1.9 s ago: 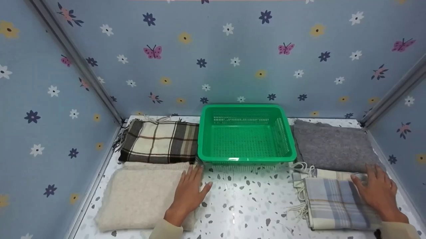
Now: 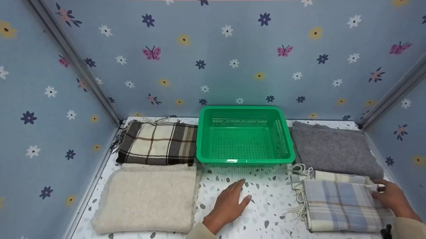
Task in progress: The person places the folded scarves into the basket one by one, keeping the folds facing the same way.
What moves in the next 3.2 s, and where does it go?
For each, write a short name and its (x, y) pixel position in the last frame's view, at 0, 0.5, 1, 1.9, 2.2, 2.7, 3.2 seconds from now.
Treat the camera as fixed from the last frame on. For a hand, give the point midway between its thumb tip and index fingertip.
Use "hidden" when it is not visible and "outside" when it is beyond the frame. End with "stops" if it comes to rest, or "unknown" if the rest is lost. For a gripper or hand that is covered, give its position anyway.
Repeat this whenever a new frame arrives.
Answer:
left hand: (243, 184) (245, 184) (253, 181) (270, 179) (276, 179) (283, 181) (289, 183)

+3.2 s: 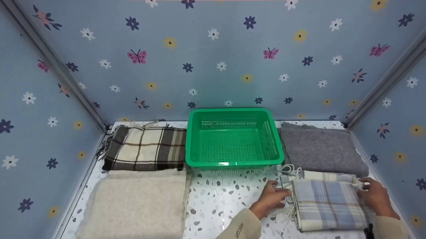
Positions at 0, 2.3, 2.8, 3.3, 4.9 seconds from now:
light blue and cream plaid scarf: (329, 201) (321, 205) (319, 205) (316, 206) (304, 207)
left hand: (279, 184) (276, 189) (274, 190) (270, 191) (260, 193)

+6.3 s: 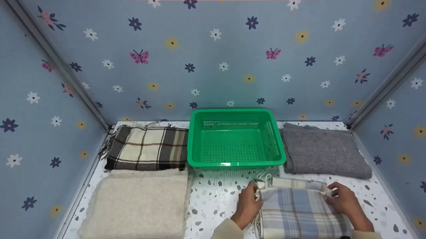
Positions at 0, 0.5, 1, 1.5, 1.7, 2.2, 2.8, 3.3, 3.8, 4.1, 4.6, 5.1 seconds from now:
light blue and cream plaid scarf: (298, 209) (294, 208) (288, 208) (282, 207) (280, 207) (275, 206) (266, 204) (259, 204) (253, 204) (251, 204) (247, 204) (244, 204)
left hand: (255, 192) (250, 192) (245, 191) (240, 191) (238, 191) (233, 190) (225, 189) (219, 189) (213, 189) (211, 190) (206, 189) (204, 189)
right hand: (322, 190) (318, 190) (312, 189) (306, 188) (304, 187) (299, 186) (291, 184) (284, 183) (278, 183) (275, 183) (271, 183) (269, 183)

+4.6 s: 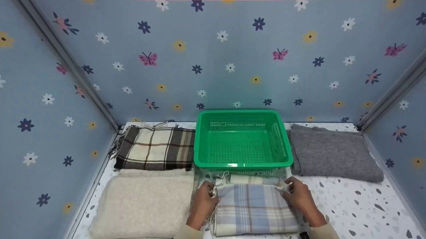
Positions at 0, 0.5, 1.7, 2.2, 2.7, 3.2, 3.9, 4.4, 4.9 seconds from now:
light blue and cream plaid scarf: (253, 205) (250, 205) (250, 205) (250, 205) (250, 205) (247, 200) (248, 195) (248, 184) (248, 170)
left hand: (213, 190) (210, 189) (206, 180) (205, 178) (205, 179) (201, 175) (200, 172) (199, 160) (200, 147)
right hand: (278, 184) (276, 184) (276, 183) (276, 180) (279, 180) (277, 177) (279, 173) (280, 162) (281, 150)

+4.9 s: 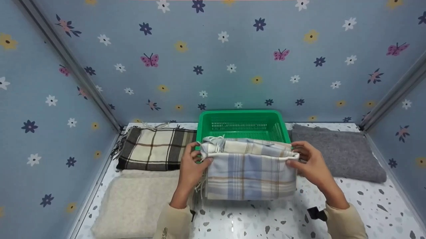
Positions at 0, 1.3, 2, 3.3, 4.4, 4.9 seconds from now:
light blue and cream plaid scarf: (250, 170) (248, 148) (246, 140) (242, 143) stops
left hand: (201, 147) (200, 128) (200, 121) (202, 130) (207, 134) (219, 140)
right hand: (283, 150) (280, 128) (280, 122) (270, 130) (273, 133) (293, 133)

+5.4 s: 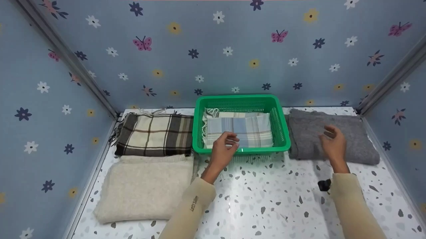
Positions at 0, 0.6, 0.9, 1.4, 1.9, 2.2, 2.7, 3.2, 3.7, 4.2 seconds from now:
gray wool scarf: (331, 136) (331, 136) (331, 136) (331, 136) (330, 136) (329, 136) (329, 138) (329, 141) (330, 144) (331, 148)
left hand: (234, 136) (255, 155) (257, 158) (257, 160) (261, 162) (263, 161) (266, 161) (270, 163) (272, 165) (275, 167)
right hand: (318, 127) (343, 140) (350, 143) (360, 148) unknown

